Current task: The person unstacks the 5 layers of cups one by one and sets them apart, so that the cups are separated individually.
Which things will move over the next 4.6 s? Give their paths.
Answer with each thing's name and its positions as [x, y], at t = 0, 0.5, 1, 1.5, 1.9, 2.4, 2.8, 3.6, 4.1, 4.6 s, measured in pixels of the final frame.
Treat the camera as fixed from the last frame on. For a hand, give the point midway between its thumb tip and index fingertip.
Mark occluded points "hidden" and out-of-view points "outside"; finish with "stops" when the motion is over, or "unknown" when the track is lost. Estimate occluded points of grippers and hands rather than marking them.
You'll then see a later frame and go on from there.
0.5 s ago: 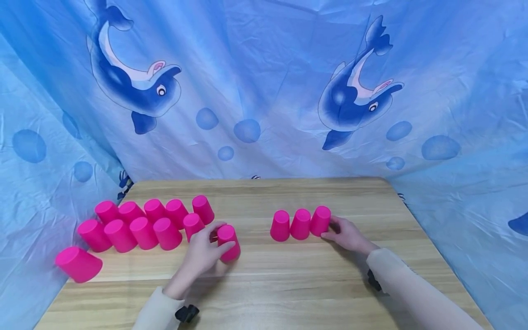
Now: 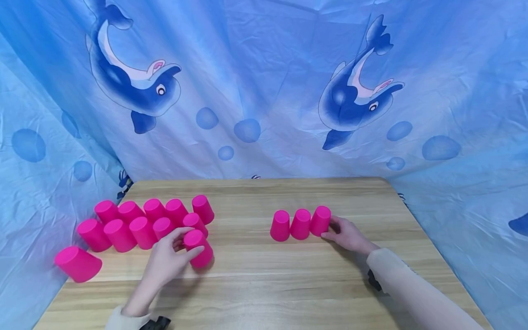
pink plastic cup: [198, 249] [165, 254] [135, 257] [124, 256] [121, 255] [116, 257] stops
left hand: [192, 239] [156, 243] [123, 249] [109, 248] [104, 246] [99, 248] [107, 231] [256, 223] [275, 221] [276, 223]

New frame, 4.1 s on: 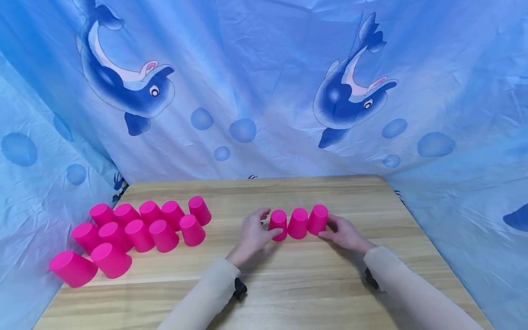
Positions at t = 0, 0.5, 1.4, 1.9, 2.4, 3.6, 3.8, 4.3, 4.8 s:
pink plastic cup: [278, 225] [275, 226] [234, 242] [203, 255] [172, 259] [144, 259] stops
left hand: [272, 220] [273, 222] [231, 237] [198, 250] [165, 253] [133, 256] [131, 255] [141, 234] [238, 228]

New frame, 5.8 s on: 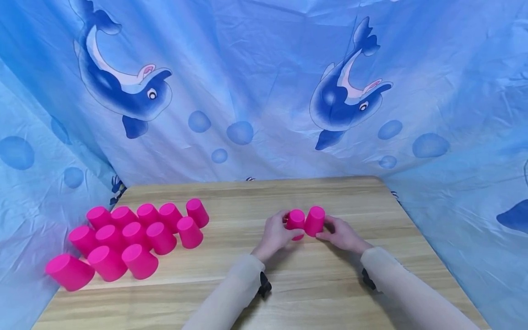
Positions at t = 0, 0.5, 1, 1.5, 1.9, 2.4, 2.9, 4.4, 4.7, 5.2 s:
pink plastic cup: [295, 225] [289, 228] [268, 233] [238, 241] [213, 247] [191, 252] [181, 255] [170, 258] stops
pink plastic cup: [314, 221] [314, 221] [314, 221] [314, 221] [314, 221] [314, 221] [314, 221] [279, 232] [255, 240] [220, 253]
left hand: [294, 223] [287, 225] [265, 231] [233, 239] [207, 244] [184, 248] [174, 251] [164, 256] stops

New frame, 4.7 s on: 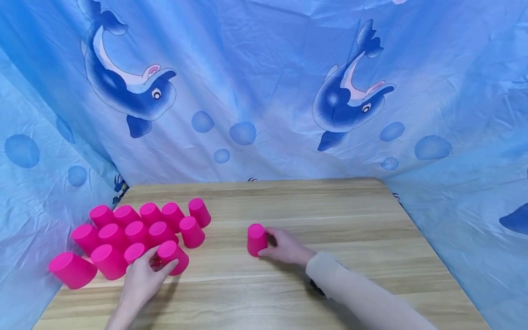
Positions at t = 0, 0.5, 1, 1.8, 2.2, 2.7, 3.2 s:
pink plastic cup: [257, 240] [223, 253] [212, 256] stops
right hand: [253, 245] [218, 257] [207, 261] stops

